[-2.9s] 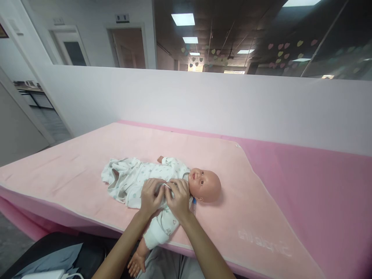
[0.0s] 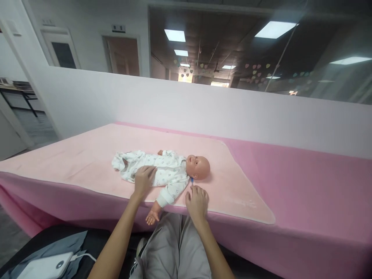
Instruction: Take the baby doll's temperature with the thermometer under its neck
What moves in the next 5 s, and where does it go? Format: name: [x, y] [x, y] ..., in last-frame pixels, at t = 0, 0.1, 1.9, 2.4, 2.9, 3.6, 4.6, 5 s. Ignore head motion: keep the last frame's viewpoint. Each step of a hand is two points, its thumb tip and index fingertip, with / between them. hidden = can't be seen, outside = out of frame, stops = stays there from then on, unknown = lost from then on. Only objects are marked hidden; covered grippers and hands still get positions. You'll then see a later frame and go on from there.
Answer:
glass thermometer with blue cap: [192, 183] [192, 183] [192, 183] [192, 183] [200, 182] [181, 148] [175, 139] [191, 145]
right hand: [191, 191]/[191, 186] [190, 191]/[191, 187] [190, 191]/[190, 191] [192, 189]/[189, 191] [207, 184]/[204, 182] [189, 138]/[195, 139] [186, 139]/[192, 138] [199, 146]/[205, 147]

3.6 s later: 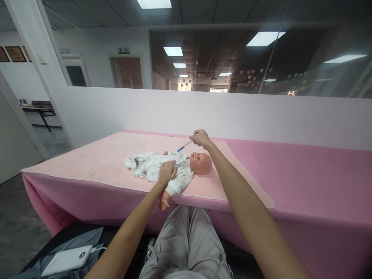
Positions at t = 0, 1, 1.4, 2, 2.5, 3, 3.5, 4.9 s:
glass thermometer with blue cap: [185, 146] [179, 137] [193, 142] [199, 177] [200, 179] [200, 181] hidden [200, 178]
white patterned baby onesie: [159, 167] [159, 167] [159, 167] [159, 167] [159, 167] [165, 162] stops
left hand: [176, 167]/[176, 161] [176, 167]/[176, 162] [176, 167]/[176, 162] [177, 166]/[179, 160] [187, 160]/[188, 162] [184, 161]/[185, 160] [183, 159]/[185, 158] [182, 157]/[185, 155]
right hand: [190, 135]/[195, 135] [188, 136]/[193, 135] [200, 142]/[205, 142] [202, 172]/[202, 175] [206, 184]/[201, 184] [204, 186]/[202, 189] [186, 164]/[182, 162] [184, 162]/[183, 163]

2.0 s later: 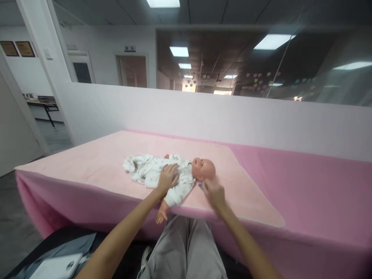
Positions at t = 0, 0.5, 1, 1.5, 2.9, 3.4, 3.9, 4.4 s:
white patterned baby onesie: [159, 172] [159, 172] [166, 167] [165, 166] [165, 167] [165, 166] [164, 168] [161, 170]
left hand: [179, 173]/[181, 167] [189, 167]/[190, 168] [187, 168]/[188, 167] [186, 166]/[187, 164] [185, 163]/[187, 161] [185, 162]/[186, 163] [175, 165]/[177, 164] [174, 172]/[176, 169]
right hand: [206, 182]/[205, 186] [209, 195]/[204, 195] [207, 197]/[204, 200] [188, 171]/[184, 169] [187, 169]/[185, 170] [187, 168]/[185, 167] [185, 169]/[182, 165] [179, 171]/[176, 168]

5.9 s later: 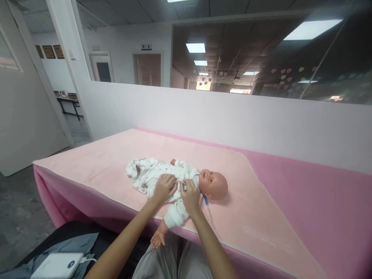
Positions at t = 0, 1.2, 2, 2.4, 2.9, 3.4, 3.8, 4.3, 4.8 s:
left hand: [175, 182]/[177, 181] [175, 182]/[178, 180] [173, 183]/[176, 178] [163, 181]/[166, 177] [165, 181]/[168, 178] [165, 183]/[168, 180] [164, 183]/[167, 180] [163, 182]/[166, 180] [164, 180]/[166, 178]
right hand: [183, 181]/[183, 183] [183, 183]/[182, 182] [184, 187]/[183, 180] [166, 183]/[165, 180] [169, 179]/[167, 178] [170, 180]/[166, 181] [170, 180]/[166, 180] [171, 179]/[166, 177] [171, 179]/[167, 180]

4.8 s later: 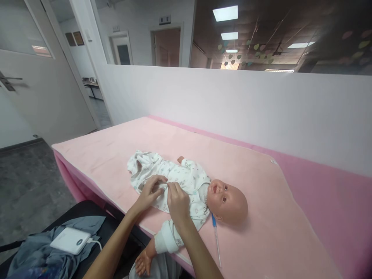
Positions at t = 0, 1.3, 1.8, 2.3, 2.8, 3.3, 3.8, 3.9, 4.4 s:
glass thermometer with blue cap: [216, 238] [216, 238] [219, 236] outside [261, 183] [248, 172] [237, 179] [254, 179] [234, 195]

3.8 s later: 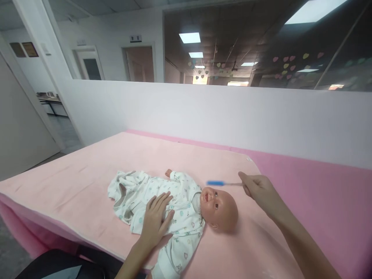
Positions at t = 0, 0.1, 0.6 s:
glass thermometer with blue cap: [224, 184] [237, 181] [224, 200]
right hand: [239, 171]/[258, 191] [239, 173]/[258, 191] [237, 178]/[258, 200]

